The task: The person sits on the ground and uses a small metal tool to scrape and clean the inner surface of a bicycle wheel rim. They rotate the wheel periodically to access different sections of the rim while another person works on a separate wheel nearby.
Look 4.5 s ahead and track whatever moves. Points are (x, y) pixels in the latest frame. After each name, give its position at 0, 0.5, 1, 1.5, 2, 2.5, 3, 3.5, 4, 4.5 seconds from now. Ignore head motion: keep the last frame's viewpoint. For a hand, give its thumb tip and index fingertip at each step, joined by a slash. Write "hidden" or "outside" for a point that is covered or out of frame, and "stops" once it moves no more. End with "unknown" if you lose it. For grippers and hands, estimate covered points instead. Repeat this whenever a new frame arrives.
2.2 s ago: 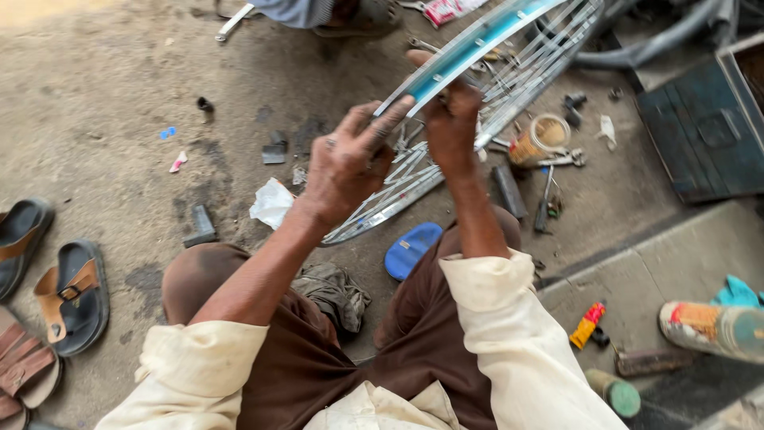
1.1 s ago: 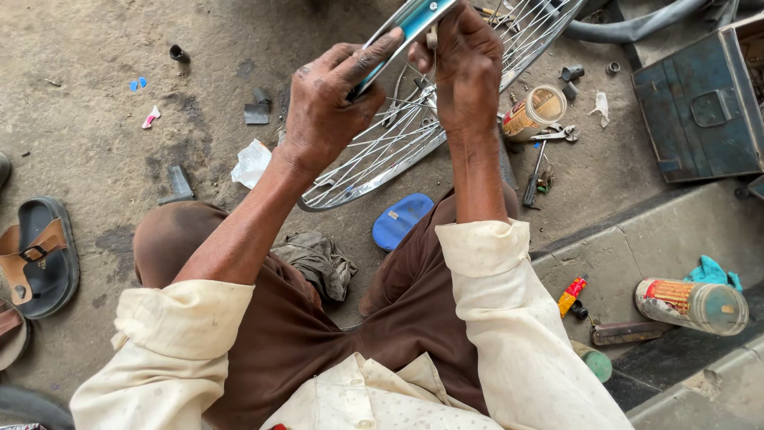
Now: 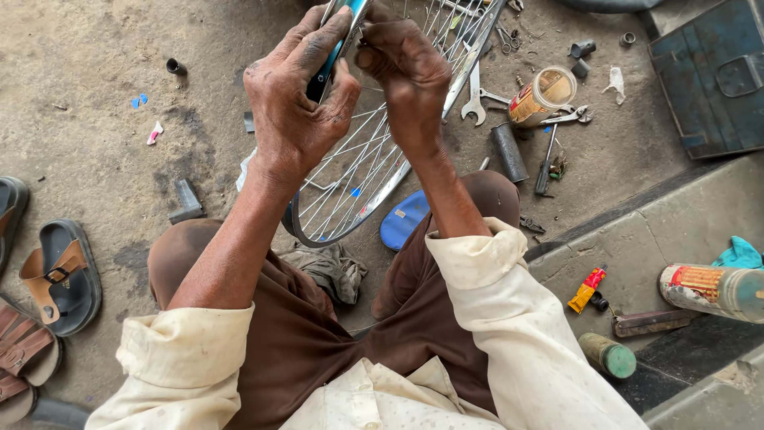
spoked bicycle wheel with blue-lined rim: (394, 96) (413, 92) (404, 101) (386, 124) (360, 141) (353, 134) (335, 147) (345, 173) (370, 134) (394, 97)
small metal tool: (359, 37) hidden hidden hidden hidden hidden hidden hidden hidden (387, 48)
left hand: (343, 61)/(340, 7) (380, 70)/(376, 24) (401, 72)/(390, 25) (383, 73)/(357, 33) (331, 87)/(313, 58) (335, 83)/(316, 50) (308, 118)/(284, 95) (257, 144)/(271, 146) unknown
right hand: (368, 53)/(367, 33) (408, 45)/(400, 29) (418, 36)/(417, 14) (380, 70)/(378, 52) (339, 75)/(324, 46) (339, 56)/(311, 43) (293, 129)/(269, 104) (292, 119)/(295, 116) unknown

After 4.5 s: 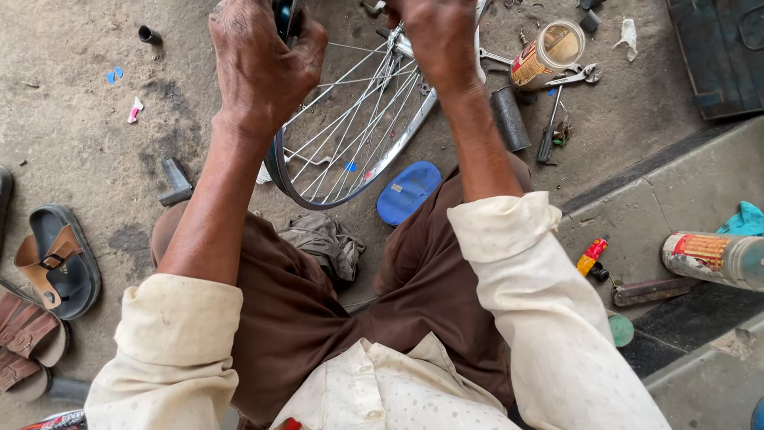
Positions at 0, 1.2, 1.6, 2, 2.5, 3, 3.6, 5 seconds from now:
spoked bicycle wheel with blue-lined rim: (382, 66) (379, 46) (402, 40) (421, 42) (419, 42) outside (418, 29) (417, 38)
small metal tool: (374, 8) outside outside outside outside outside outside outside
left hand: (300, 24)/(290, 13) outside outside (349, 29)/outside (365, 6)/outside (394, 4)/outside (368, 41)/outside (358, 45)/outside

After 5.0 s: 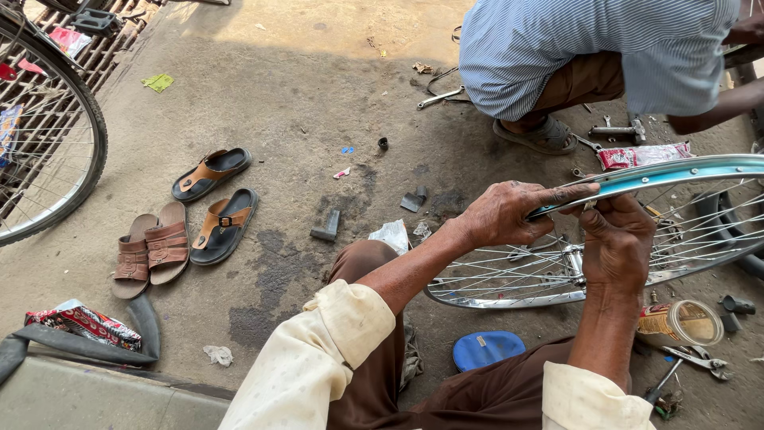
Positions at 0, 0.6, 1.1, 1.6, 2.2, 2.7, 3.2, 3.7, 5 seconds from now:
small metal tool: (589, 204) (587, 208) (595, 205) (604, 218) (642, 207) (604, 210) (603, 212) (611, 222) (609, 227)
left hand: (542, 223)/(590, 184) (549, 226)/(583, 184) (555, 224)/(599, 180) (558, 244)/(601, 198) (561, 234)/(596, 184) (578, 230)/(607, 184) (579, 232)/(613, 191) (577, 241)/(617, 201) (578, 241)/(618, 208)
right hand: (587, 207)/(591, 186) (585, 212)/(598, 186) (592, 213)/(607, 186) (628, 207)/(640, 183) (628, 211)/(648, 196) (591, 216)/(611, 200) (608, 209)/(616, 188) (615, 221)/(612, 206) (606, 234)/(608, 209)

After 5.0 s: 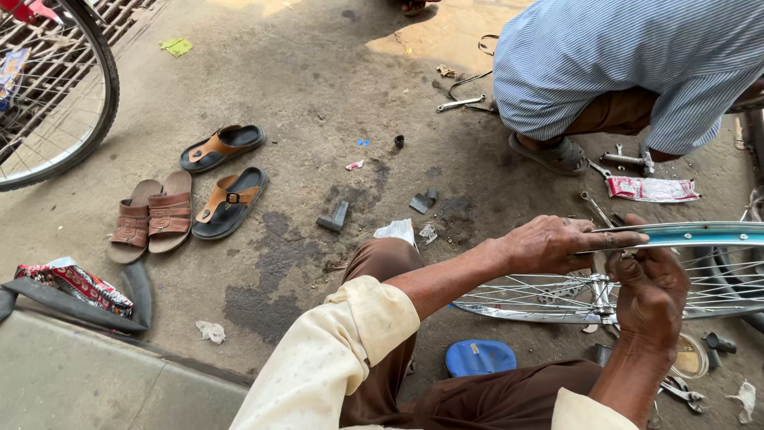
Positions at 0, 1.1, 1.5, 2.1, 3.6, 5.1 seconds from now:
spoked bicycle wheel with blue-lined rim: (611, 279) (601, 279) (597, 275) (596, 280) (601, 285) (599, 290)
left hand: (591, 263)/(640, 235) (620, 265)/(649, 229) (618, 268)/(647, 231) (626, 267)/(656, 238) (624, 259)/(664, 236) (620, 264)/(654, 234)
right hand: (626, 259)/(630, 235) (623, 250)/(634, 244) (626, 249)/(636, 248) (636, 256)/(646, 248) (638, 251)/(648, 250) (629, 249)/(640, 246)

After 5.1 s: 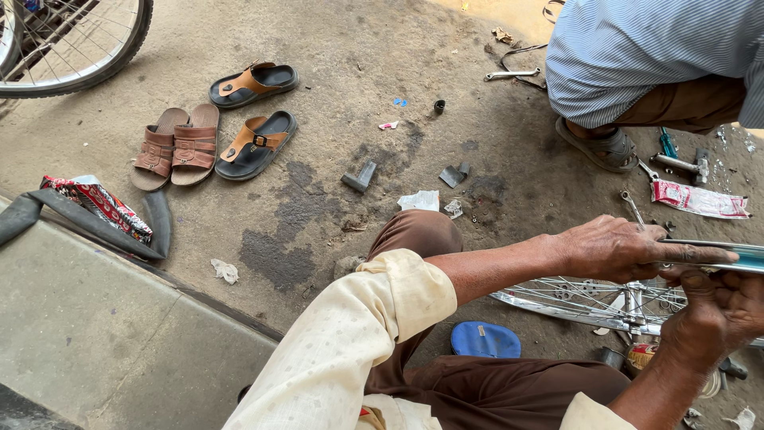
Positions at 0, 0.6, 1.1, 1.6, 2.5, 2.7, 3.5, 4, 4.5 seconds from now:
spoked bicycle wheel with blue-lined rim: (635, 299) (643, 300) (653, 294) (646, 288) (626, 274) (626, 277) (637, 289) (642, 287) (644, 284)
small metal tool: hidden hidden hidden outside hidden hidden (703, 276) hidden hidden
left hand: (663, 275)/(718, 252) (656, 276)/(712, 246) (644, 266)/(707, 252) (682, 275)/(741, 252) (680, 279)/(723, 228) (674, 283)/(722, 236) (672, 300)/(722, 263) (641, 279)/(685, 250) (644, 266)/(688, 234)
right hand: (685, 263)/(699, 262) (688, 262)/(702, 266) (731, 266)/(739, 265) (762, 285)/outside (700, 242)/(715, 220) (696, 247)/(710, 225) (681, 254)/(684, 246) (681, 264)/(690, 246) (682, 253)/(688, 252)

